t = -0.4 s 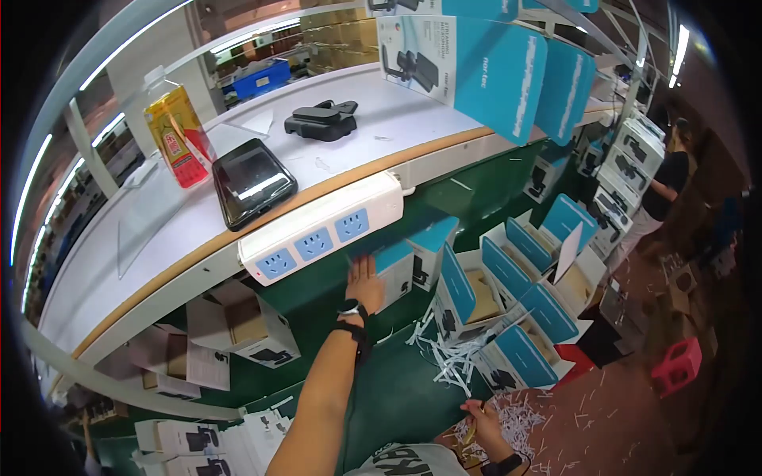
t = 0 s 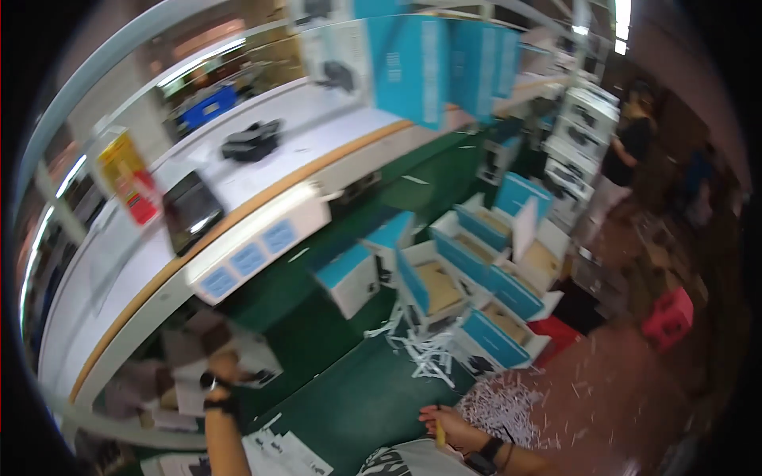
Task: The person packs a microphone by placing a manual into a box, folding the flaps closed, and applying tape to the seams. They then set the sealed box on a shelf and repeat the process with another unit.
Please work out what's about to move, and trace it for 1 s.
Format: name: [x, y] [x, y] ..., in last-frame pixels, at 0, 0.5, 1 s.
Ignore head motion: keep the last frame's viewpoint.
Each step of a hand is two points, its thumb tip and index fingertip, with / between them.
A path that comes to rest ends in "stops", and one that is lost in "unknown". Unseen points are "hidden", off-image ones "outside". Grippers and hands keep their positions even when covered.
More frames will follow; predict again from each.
white box with cardboard insert: [244, 355] [317, 393] [308, 434]
small yellow-handled tool: [439, 433] [352, 382] hidden
left hand: [236, 359]/[230, 353] [304, 443]/[321, 426] [257, 458]/[243, 457]
right hand: [428, 412]/[422, 412] [338, 392]/[345, 368] [347, 422]/[354, 415]

